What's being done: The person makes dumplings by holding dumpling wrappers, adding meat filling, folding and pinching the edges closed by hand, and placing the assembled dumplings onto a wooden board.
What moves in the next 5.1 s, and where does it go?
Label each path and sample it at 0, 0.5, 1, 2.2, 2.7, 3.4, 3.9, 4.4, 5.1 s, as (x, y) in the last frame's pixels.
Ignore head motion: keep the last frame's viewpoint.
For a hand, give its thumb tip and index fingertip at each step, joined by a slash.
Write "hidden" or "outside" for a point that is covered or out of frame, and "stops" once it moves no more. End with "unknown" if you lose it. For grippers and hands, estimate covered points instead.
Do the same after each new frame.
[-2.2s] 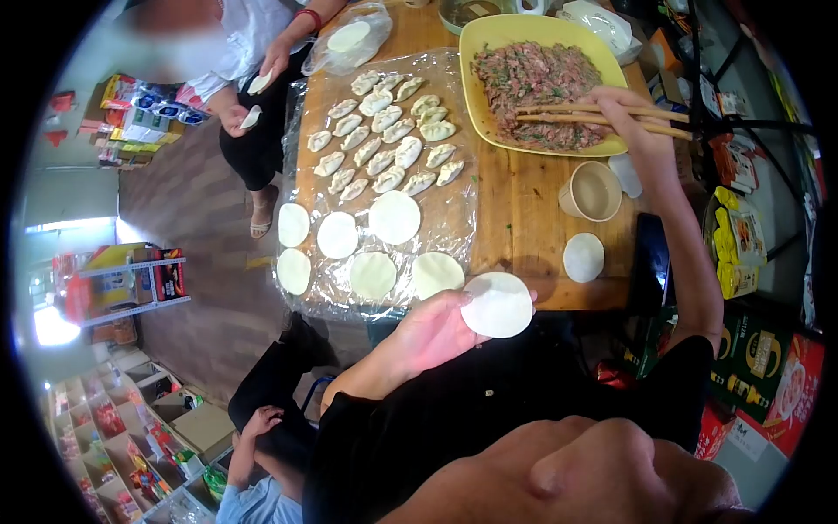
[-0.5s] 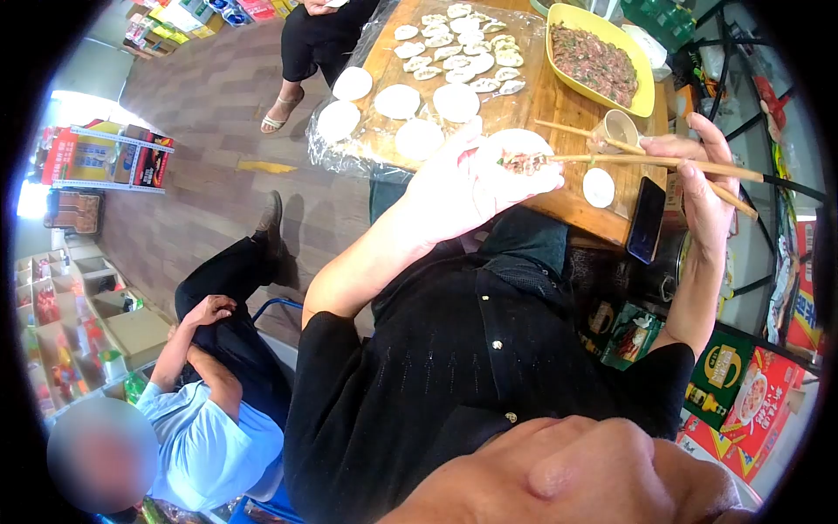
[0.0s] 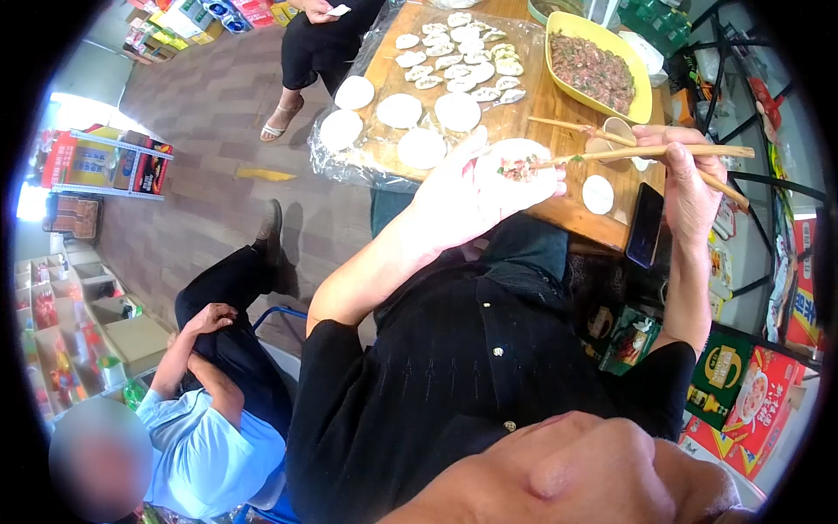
round white dumpling wrapper: (519, 166) (518, 159) (510, 162) (509, 155) (499, 153) (494, 151) (486, 174) (473, 183) (494, 189)
pair of wooden chopsticks: (639, 151) (617, 136) (626, 127) (581, 212) (583, 212) (594, 212) (694, 139) (664, 90) (661, 92)
left hand: (477, 127)/(542, 151) (484, 125)/(544, 146) (478, 131)/(534, 149) (467, 115)/(529, 123) (453, 113)/(518, 118) (448, 112)/(510, 117) (449, 139)/(508, 141) (435, 150)/(492, 147) (465, 156)/(513, 151)
right hand: (674, 144)/(656, 139) (657, 121)/(633, 121) (670, 108)/(648, 107) (592, 244)/(605, 231) (603, 252)/(619, 244) (612, 243)/(626, 237) (710, 140)/(698, 121) (669, 82)/(667, 78) (632, 158)/(635, 134)

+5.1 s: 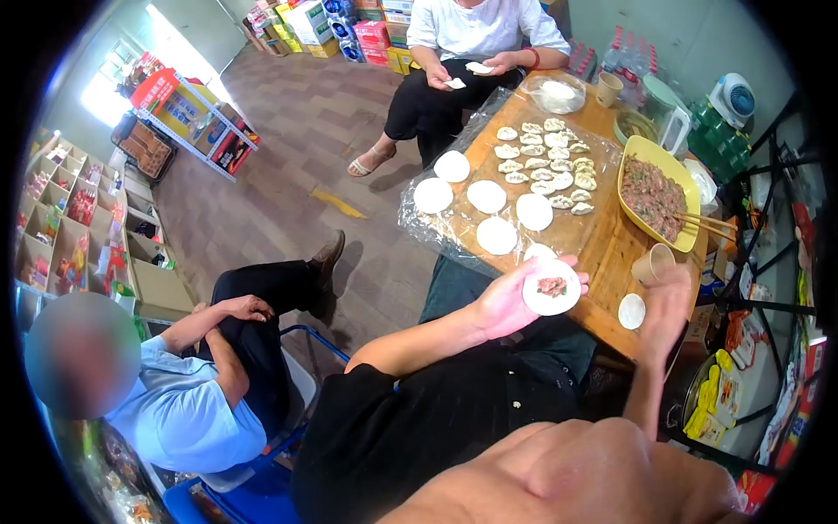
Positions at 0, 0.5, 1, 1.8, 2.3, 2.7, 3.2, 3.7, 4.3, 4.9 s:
round white dumpling wrapper: (551, 287) (567, 318) (555, 342) (551, 328) (591, 330) (643, 343) (638, 332) (606, 312) (607, 303) (611, 301)
left hand: (537, 255)/(574, 260) (573, 315)/(589, 296) (565, 323)/(584, 298) (544, 317)/(580, 306) (619, 291)/(632, 277) (659, 287)/(663, 264) (652, 302)/(664, 283) (591, 319)/(617, 292) (572, 323)/(596, 287) (594, 357)/(614, 314)
right hand: (665, 282)/(673, 262) (596, 286)/(561, 269) (587, 302)/(552, 292) (570, 311)/(547, 301) (617, 323)/(589, 310) (669, 345)/(645, 320) (662, 332)/(644, 312) (636, 300)/(606, 287) (641, 293)/(610, 280) (636, 294)/(604, 278)

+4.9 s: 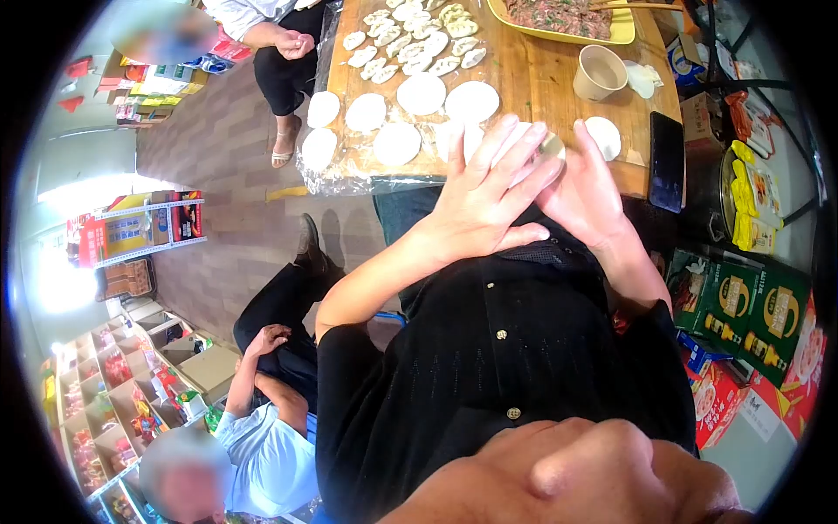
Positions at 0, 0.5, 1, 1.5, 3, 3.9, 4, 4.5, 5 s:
round white dumpling wrapper: (546, 149) (613, 167) (645, 174) (638, 171) (461, 277) (501, 302) (508, 292) (498, 304) (489, 303)
left hand: (550, 235)/(552, 167) (609, 118)/(610, 82) (624, 92)/(622, 53) (612, 215)/(635, 184) (466, 352)/(486, 360) (494, 335)/(513, 374) (505, 351)/(497, 355) (470, 284)/(435, 236) (463, 285)/(430, 246)
right hand: (576, 124)/(520, 126) (665, 156)/(616, 131) (691, 170)/(644, 143) (674, 155)/(640, 131) (495, 255)/(444, 257) (548, 283)/(481, 279) (554, 286)/(488, 260) (545, 287)/(484, 276) (529, 279)/(476, 273)

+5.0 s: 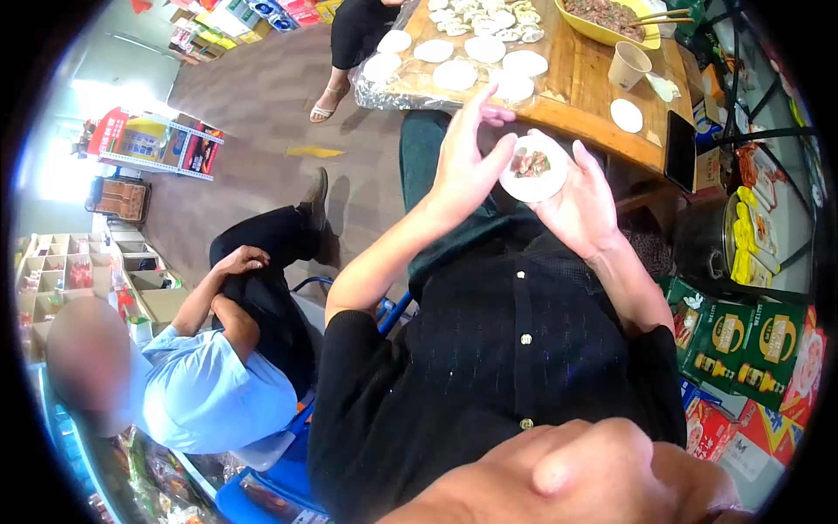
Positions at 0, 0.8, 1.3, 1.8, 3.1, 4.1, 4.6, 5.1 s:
round white dumpling wrapper: (533, 168) (538, 155) (547, 157) (544, 169) (553, 177) (547, 167) (528, 158) (511, 182)
left hand: (513, 139)/(495, 85) (543, 202)/(565, 164) (545, 194)/(575, 164) (537, 163)/(538, 90) (542, 175)/(544, 109) (541, 172)/(484, 93) (531, 174)/(481, 94) (524, 207)/(534, 159)
right hand: (577, 139)/(525, 133) (601, 140)/(533, 125) (596, 148)/(540, 132) (561, 170)/(548, 145) (559, 180)/(554, 146) (563, 168)/(554, 162) (551, 161)/(551, 157) (528, 183)/(523, 175)

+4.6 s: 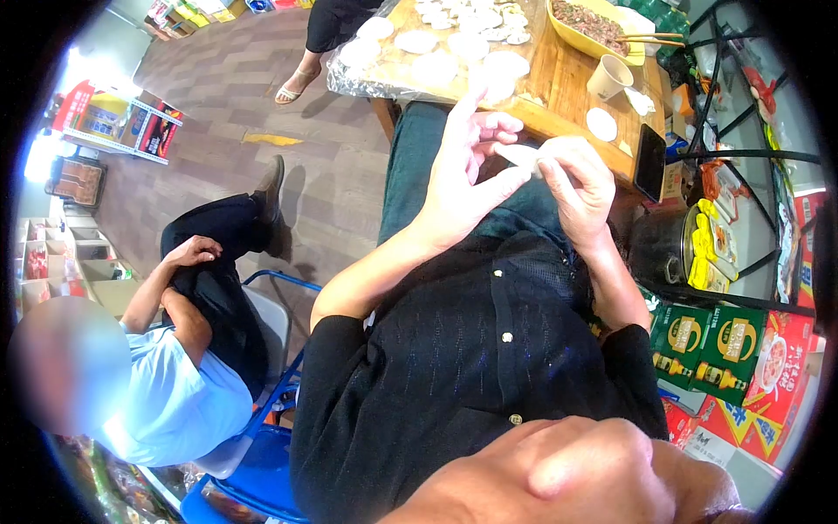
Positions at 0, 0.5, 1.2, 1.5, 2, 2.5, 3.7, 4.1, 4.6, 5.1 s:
round white dumpling wrapper: (520, 156) (497, 178) (518, 176) (480, 134) (493, 147) (493, 163) (507, 167) (508, 162) (512, 165) (511, 174)
left hand: (523, 172)/(480, 86) (510, 205)/(522, 158) (516, 181)/(525, 162) (483, 140)/(490, 121) (486, 152)/(491, 122) (502, 159)/(504, 147) (506, 162)/(509, 122) (507, 166)/(512, 118) (503, 165)/(505, 111) (506, 167)/(501, 111)
right hand: (540, 162)/(541, 158) (515, 181)/(512, 173) (549, 178)/(552, 149) (533, 164)/(536, 139) (523, 161)/(519, 159) (516, 167)/(519, 153) (511, 174)/(534, 126) (515, 166)/(545, 117) (515, 170)/(545, 123) (518, 176)/(545, 128)

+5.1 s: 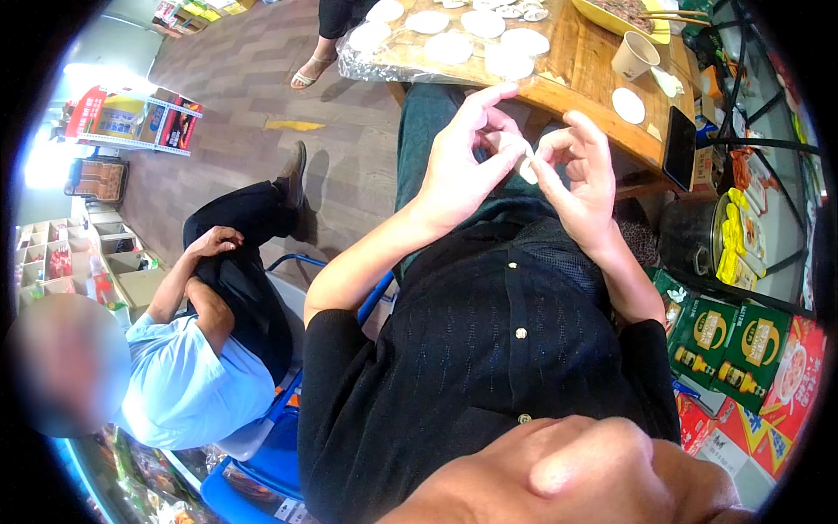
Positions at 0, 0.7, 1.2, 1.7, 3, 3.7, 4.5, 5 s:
round white dumpling wrapper: (526, 161) (519, 160) (520, 159) (517, 167) (510, 146) (509, 151) (520, 146) (504, 128)
left hand: (521, 154)/(512, 92) (517, 154)/(508, 92) (512, 159)/(505, 95) (511, 161)/(494, 94) (495, 141)/(462, 80) (500, 150)/(470, 84) (510, 138)/(515, 129) (489, 125)/(497, 108)
right hand: (534, 163)/(562, 111) (530, 168)/(552, 114) (529, 160)/(557, 106) (520, 167)/(546, 114) (522, 149)/(538, 100) (522, 149)/(530, 115) (548, 106)/(556, 70) (530, 102)/(498, 120)

